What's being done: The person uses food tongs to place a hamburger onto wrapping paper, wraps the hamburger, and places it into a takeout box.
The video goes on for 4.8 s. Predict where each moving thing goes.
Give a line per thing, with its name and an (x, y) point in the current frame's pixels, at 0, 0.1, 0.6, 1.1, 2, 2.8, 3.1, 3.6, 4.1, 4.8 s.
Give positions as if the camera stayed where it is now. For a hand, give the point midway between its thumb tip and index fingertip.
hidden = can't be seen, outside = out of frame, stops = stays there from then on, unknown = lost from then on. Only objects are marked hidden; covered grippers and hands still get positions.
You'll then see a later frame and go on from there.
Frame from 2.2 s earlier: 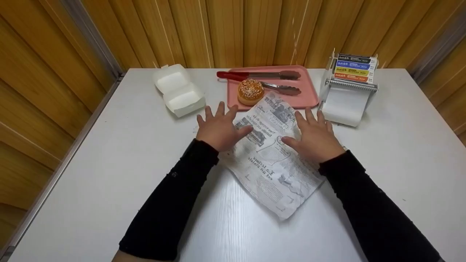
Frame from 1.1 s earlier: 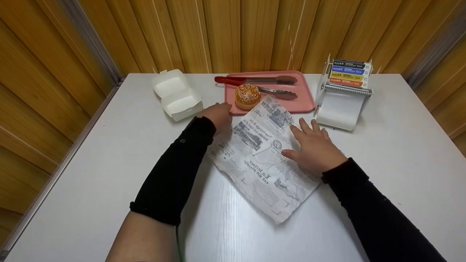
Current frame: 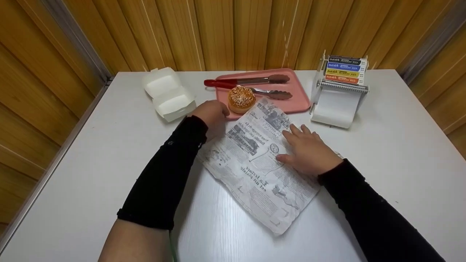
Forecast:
red-handled metal tongs: (248, 82) (248, 82) (247, 83) (248, 81) (236, 68) (266, 76) (289, 88) (290, 86) (265, 103) (257, 126)
left hand: (229, 122) (228, 120) (221, 88) (218, 90) (213, 85) (257, 129) (275, 151) (260, 157) (251, 171) (251, 172)

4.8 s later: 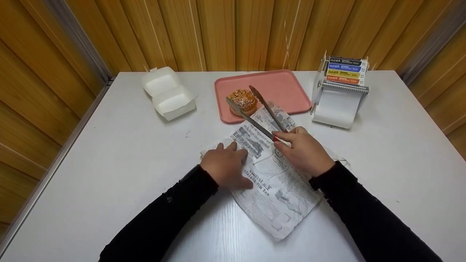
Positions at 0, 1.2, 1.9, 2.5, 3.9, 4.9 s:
red-handled metal tongs: (261, 127) (259, 126) (296, 142) (311, 157) (287, 91) (279, 102)
sesame bun hamburger: (242, 103) (241, 100) (258, 120) (270, 142) (269, 147) (269, 147)
newsprint-patterned wrapping paper: (268, 170) (268, 170) (268, 157) (268, 168) stops
left hand: (253, 173) (251, 173) (250, 159) (248, 160) (249, 165) (249, 165)
right hand: (278, 140) (277, 131) (323, 145) (338, 155) (311, 105) (300, 115)

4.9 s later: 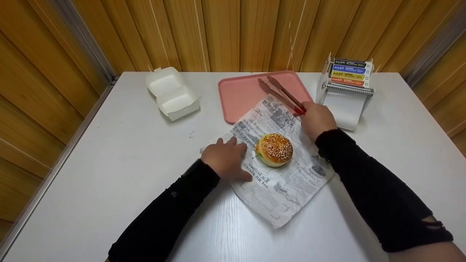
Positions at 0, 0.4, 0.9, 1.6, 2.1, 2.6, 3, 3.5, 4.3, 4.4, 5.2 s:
left hand: (253, 166) (252, 167) (253, 168) (251, 168) (251, 168) (253, 163) (252, 159) (261, 175) (261, 172) (261, 172) (272, 145)
right hand: (304, 117) (304, 118) (302, 116) (285, 110) (282, 110) (282, 110) (281, 118) (285, 125) (283, 150) (283, 152) (277, 152)

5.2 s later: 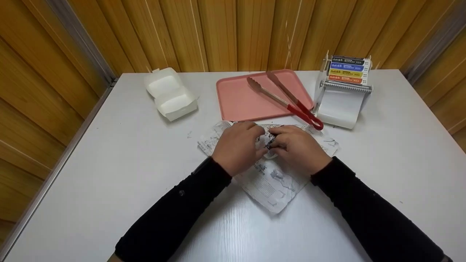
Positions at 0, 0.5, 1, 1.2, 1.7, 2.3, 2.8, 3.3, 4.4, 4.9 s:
newsprint-patterned wrapping paper: (269, 162) (269, 163) (267, 162) (263, 161) (260, 160) (264, 154) (266, 156) (260, 156) (254, 158) (250, 158)
left hand: (269, 145) (276, 147) (269, 151) (264, 148) (263, 149) (271, 151) (267, 149) (265, 150) (261, 139) (247, 146)
right hand: (275, 153) (279, 153) (284, 170) (284, 181) (279, 182) (285, 157) (289, 154) (279, 150) (264, 158) (262, 162)

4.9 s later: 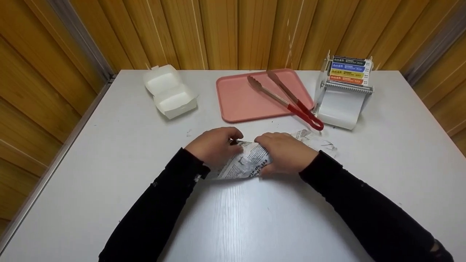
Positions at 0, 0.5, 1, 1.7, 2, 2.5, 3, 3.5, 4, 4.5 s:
newsprint-patterned wrapping paper: (250, 158) (246, 157) (247, 155) (246, 153) (246, 151) (246, 151) (248, 150) (256, 151) (258, 150) (262, 149)
left hand: (247, 146) (227, 148) (221, 148) (219, 148) (217, 143) (223, 138) (241, 135) (252, 129) (255, 139) (261, 142)

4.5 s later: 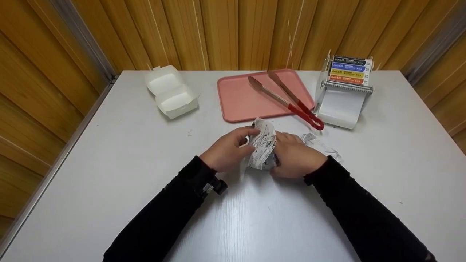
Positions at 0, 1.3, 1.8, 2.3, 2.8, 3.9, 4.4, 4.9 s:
newsprint-patterned wrapping paper: (262, 148) (261, 154) (260, 153) (263, 153) (267, 157) (261, 156) (262, 157) (272, 160)
left hand: (261, 141) (258, 148) (268, 151) (270, 153) (269, 154) (263, 163) (268, 162) (263, 162)
right hand: (269, 156) (261, 151) (266, 155) (268, 156) (273, 150) (262, 162) (264, 163) (285, 149)

